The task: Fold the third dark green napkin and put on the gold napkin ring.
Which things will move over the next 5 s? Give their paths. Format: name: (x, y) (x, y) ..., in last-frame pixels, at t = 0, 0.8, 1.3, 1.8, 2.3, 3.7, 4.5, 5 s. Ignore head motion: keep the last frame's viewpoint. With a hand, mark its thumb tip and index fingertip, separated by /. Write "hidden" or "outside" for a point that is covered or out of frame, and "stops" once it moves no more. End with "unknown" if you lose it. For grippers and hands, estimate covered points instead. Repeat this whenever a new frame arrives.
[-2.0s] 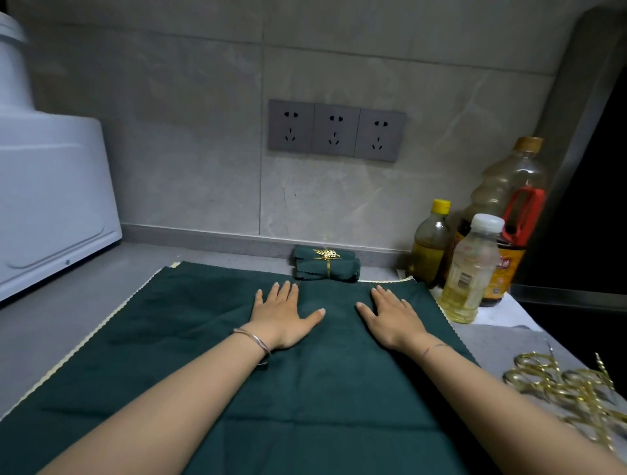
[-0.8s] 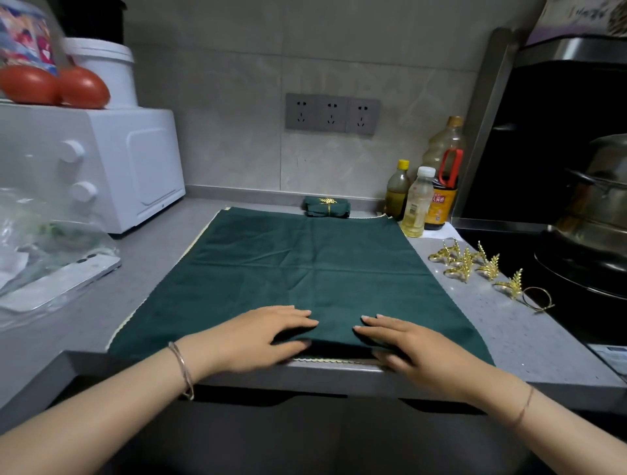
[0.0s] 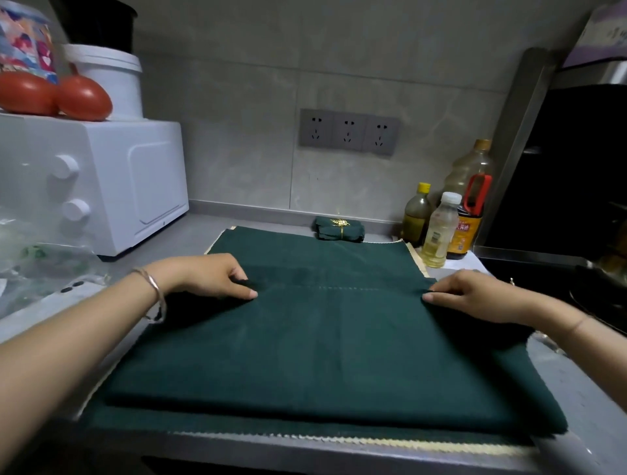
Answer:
dark green cloth napkin: (328, 338) (316, 337) (317, 335) (327, 331) (336, 316) (337, 302) (334, 316) (330, 322)
left hand: (259, 298)/(233, 305) (259, 261)/(255, 259) (260, 260)/(255, 257) (284, 253)/(281, 252) (341, 310)/(335, 291) (314, 339)/(307, 298) (283, 330)/(251, 335) (285, 289)/(268, 289)
right hand: (420, 299)/(441, 317) (379, 276)/(384, 276) (378, 276)/(383, 272) (394, 270)/(399, 271) (349, 298)/(343, 288) (405, 350)/(395, 317) (421, 347)/(424, 364) (392, 304)/(403, 303)

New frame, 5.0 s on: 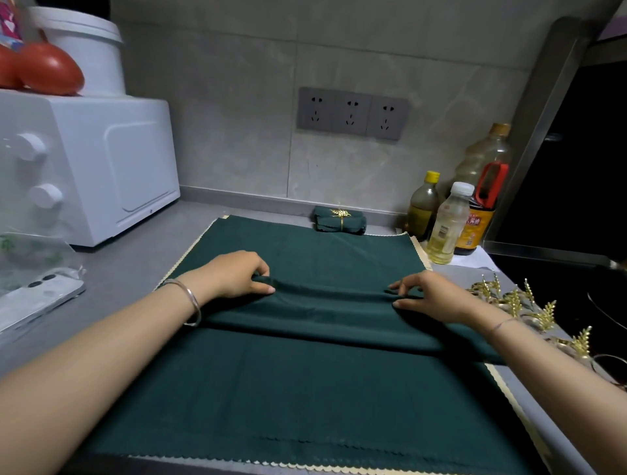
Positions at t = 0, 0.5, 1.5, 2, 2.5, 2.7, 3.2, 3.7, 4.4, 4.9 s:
dark green cloth napkin: (328, 315) (331, 310) (349, 318) (350, 316) (320, 315) (314, 313) (318, 311) (322, 308) (341, 341) (346, 348)
left hand: (276, 286)/(257, 286) (284, 285)/(305, 259) (341, 302)/(338, 278) (340, 301)/(334, 277) (284, 296)/(275, 273) (243, 291)/(233, 270) (305, 277)/(299, 275) (308, 287)/(302, 284) (331, 321)/(343, 287) (363, 317)/(375, 329)
right hand: (393, 306)/(405, 306) (390, 300)/(384, 287) (418, 309)/(429, 290) (367, 299)/(371, 287) (349, 301)/(355, 282) (348, 302)/(354, 282) (324, 314)/(322, 305) (317, 332)/(309, 332) (384, 370)/(365, 358) (373, 385)/(356, 374)

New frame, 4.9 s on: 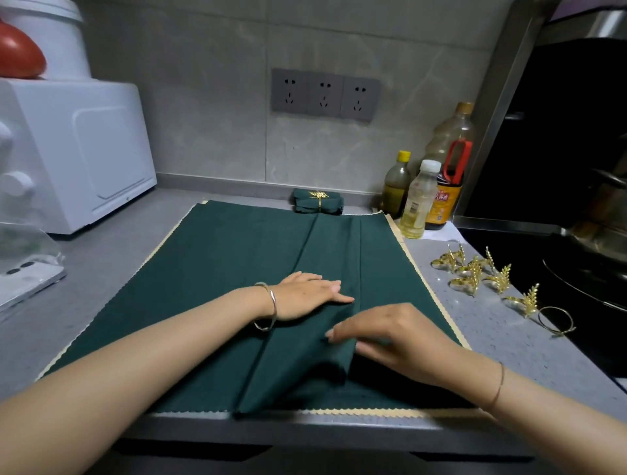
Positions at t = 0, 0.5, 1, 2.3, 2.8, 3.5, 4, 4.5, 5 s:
dark green cloth napkin: (321, 313) (327, 228) (334, 247) (346, 282) (347, 282) (348, 283) (354, 287) (363, 306) (365, 276)
left hand: (338, 286)/(350, 298) (290, 226)/(297, 265) (310, 251)/(301, 267) (327, 265)/(317, 270) (323, 276)/(311, 286) (342, 312)/(350, 286) (332, 320)/(344, 276) (325, 323)/(345, 288) (333, 288)/(322, 294)
right hand: (343, 339)/(329, 333) (355, 201)/(348, 200) (350, 228)/(347, 246) (372, 270)/(383, 288) (366, 279)/(381, 284) (391, 334)/(374, 294) (398, 321)/(373, 300) (394, 345)/(373, 302) (387, 288)/(405, 314)

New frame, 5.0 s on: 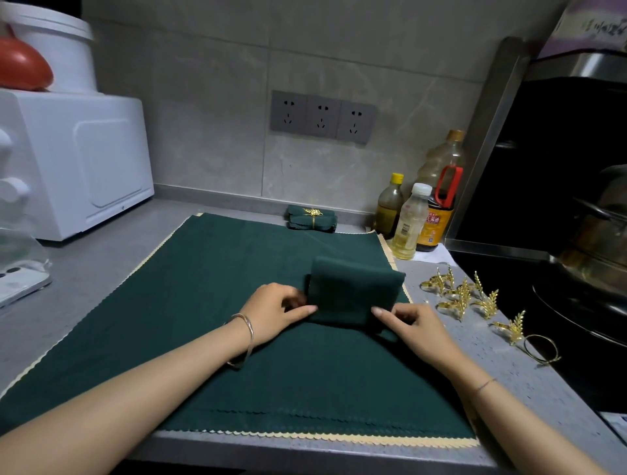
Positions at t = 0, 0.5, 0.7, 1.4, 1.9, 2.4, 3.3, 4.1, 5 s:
dark green cloth napkin: (351, 296) (344, 296) (348, 297) (344, 299) (342, 336) (345, 325) (344, 319) (341, 329) (341, 324)
left hand: (318, 306)/(307, 312) (318, 299)/(310, 274) (342, 294)/(342, 266) (318, 313)/(328, 283) (298, 358)/(322, 327) (312, 325)/(297, 334) (336, 303)/(336, 303) (311, 322)/(308, 325) (308, 314)/(309, 315)
right hand: (371, 309)/(390, 336) (369, 304)/(378, 289) (359, 299)/(352, 269) (365, 322)/(361, 286) (383, 377)/(362, 343) (379, 337)/(382, 345) (370, 322)/(354, 305) (374, 342)/(361, 325) (374, 325)/(370, 324)

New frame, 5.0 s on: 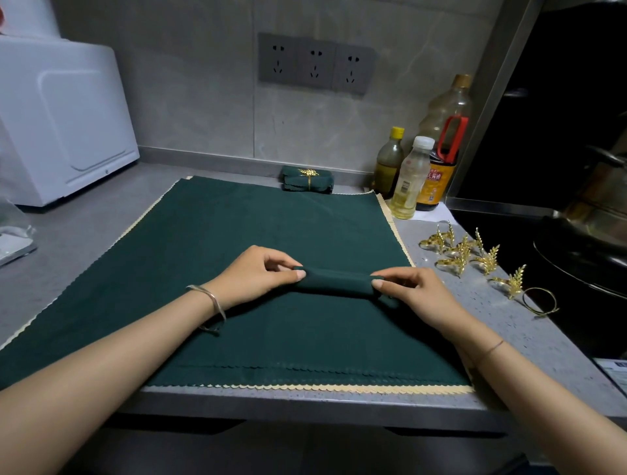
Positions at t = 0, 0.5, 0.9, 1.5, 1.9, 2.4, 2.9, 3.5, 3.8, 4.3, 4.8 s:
dark green cloth napkin: (338, 282) (350, 283) (354, 280) (350, 267) (350, 266) (365, 252) (319, 222) (328, 244) (328, 248) (328, 243) (330, 248)
gold leaf napkin ring: (456, 261) (456, 261) (456, 261) (456, 261) (456, 261) (453, 260) (356, 230) (354, 241) (354, 240) (353, 234) (345, 243)
left hand: (304, 273)/(305, 274) (341, 283)/(359, 263) (350, 274)/(353, 270) (358, 274)/(355, 262) (357, 270)/(354, 259) (375, 256)/(371, 247) (329, 224)/(326, 212) (337, 250)/(341, 243) (337, 254)/(340, 251) (337, 247)/(338, 247) (339, 256)/(340, 251)
right hand: (372, 282)/(368, 281) (376, 277)/(366, 272) (366, 287)/(364, 268) (366, 267)/(364, 276) (395, 258)/(394, 260) (440, 260)/(454, 260) (341, 237)/(346, 224) (342, 249)/(344, 233) (346, 244)/(347, 236) (344, 248)/(345, 228) (339, 256)/(338, 230)

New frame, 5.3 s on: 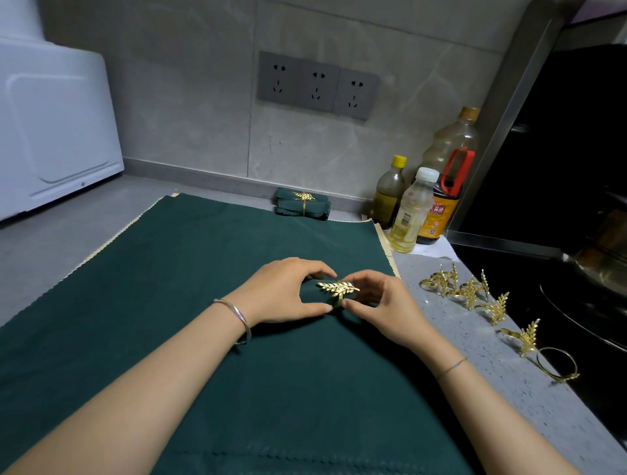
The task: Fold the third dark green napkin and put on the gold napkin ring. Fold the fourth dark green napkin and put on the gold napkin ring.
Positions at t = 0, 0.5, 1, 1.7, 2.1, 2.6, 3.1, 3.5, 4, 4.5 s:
dark green cloth napkin: (325, 293) (329, 288) (329, 292) (327, 288) (325, 287) (323, 285) (257, 182) (250, 190) (256, 190) (244, 185)
gold leaf napkin ring: (338, 291) (328, 283) (331, 286) (327, 282) (326, 280) (323, 279) (257, 177) (252, 186) (256, 186) (246, 180)
left hand: (335, 304)/(338, 275) (334, 296)/(330, 271) (312, 314)/(316, 274) (308, 300)/(309, 276) (306, 299)/(307, 276) (297, 286)/(283, 278) (223, 182)/(233, 173) (227, 189)/(229, 178) (243, 195)/(232, 176) (280, 292)/(275, 257)
right hand: (342, 304)/(340, 288) (353, 299)/(354, 283) (347, 311)/(350, 281) (338, 293)/(357, 271) (349, 293)/(367, 301) (347, 303)/(347, 281) (285, 201)/(287, 179) (272, 199)/(273, 185) (283, 202)/(289, 184) (298, 284)/(304, 259)

